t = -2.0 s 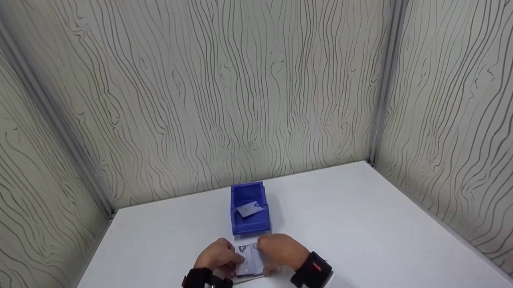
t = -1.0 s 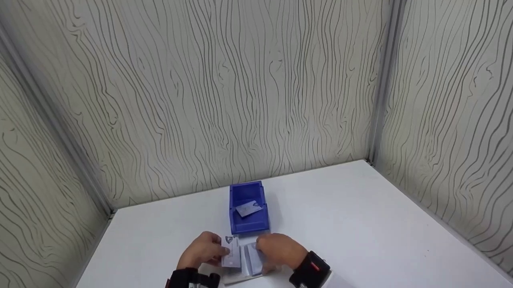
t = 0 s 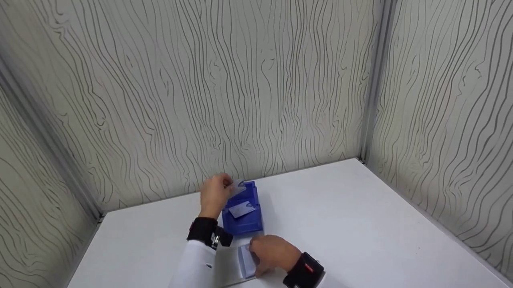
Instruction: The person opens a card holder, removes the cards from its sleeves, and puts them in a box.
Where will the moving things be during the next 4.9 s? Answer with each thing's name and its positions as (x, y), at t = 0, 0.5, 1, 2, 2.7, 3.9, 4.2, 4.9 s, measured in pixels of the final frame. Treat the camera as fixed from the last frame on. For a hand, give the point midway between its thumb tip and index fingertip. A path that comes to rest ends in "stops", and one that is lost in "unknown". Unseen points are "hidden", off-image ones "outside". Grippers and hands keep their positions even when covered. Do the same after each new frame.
white printed card: (234, 190) (245, 207) (249, 210) (242, 211) stops
left hand: (238, 192) (246, 209) (249, 210) (238, 252) (236, 274) (237, 273) (237, 274) (233, 267)

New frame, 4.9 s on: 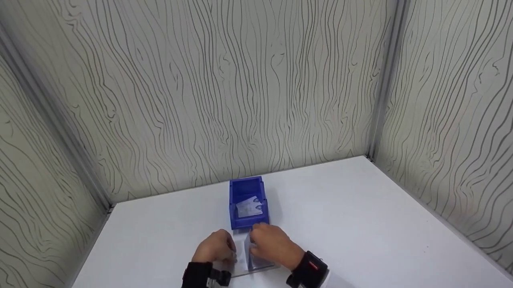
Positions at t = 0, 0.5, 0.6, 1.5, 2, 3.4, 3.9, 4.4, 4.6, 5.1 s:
left hand: (239, 260) (242, 253) (240, 255) (233, 260) (236, 257) (255, 263) stops
right hand: (261, 255) (256, 269) (256, 270) (260, 265) (276, 262) (272, 262) stops

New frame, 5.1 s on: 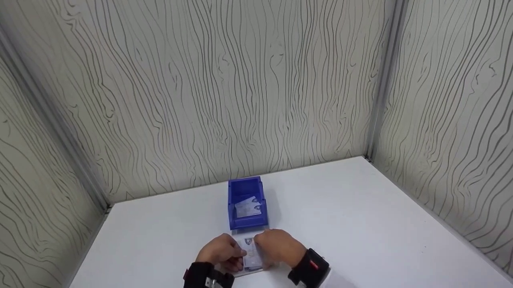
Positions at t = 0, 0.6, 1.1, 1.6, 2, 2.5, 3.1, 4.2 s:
white printed card: (251, 253) (249, 253) (248, 252) (248, 252) (245, 253) (244, 253) (237, 253) (239, 205)
left hand: (250, 264) (248, 265) (249, 264) (249, 263) (245, 260) (245, 260) (239, 258) (244, 210)

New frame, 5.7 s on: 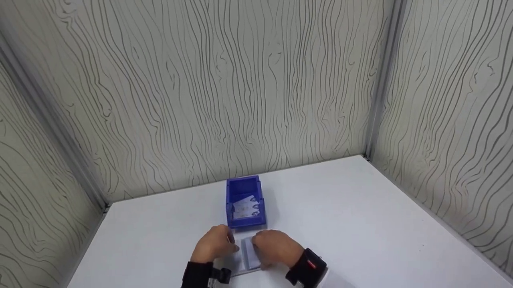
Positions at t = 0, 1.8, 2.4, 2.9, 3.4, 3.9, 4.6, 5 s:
left hand: (242, 251) (239, 268) (239, 267) (239, 267) (229, 255) (228, 248) (249, 257) (251, 259)

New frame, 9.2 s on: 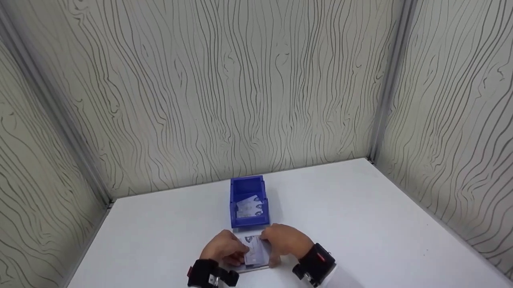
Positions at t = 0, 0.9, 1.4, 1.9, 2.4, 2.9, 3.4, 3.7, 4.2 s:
white printed card: (251, 250) (225, 236) (239, 187) (251, 183) (256, 201) (252, 211) stops
left hand: (253, 259) (227, 236) (242, 191) (252, 187) (257, 202) (256, 198) (248, 250) (241, 257) (242, 261)

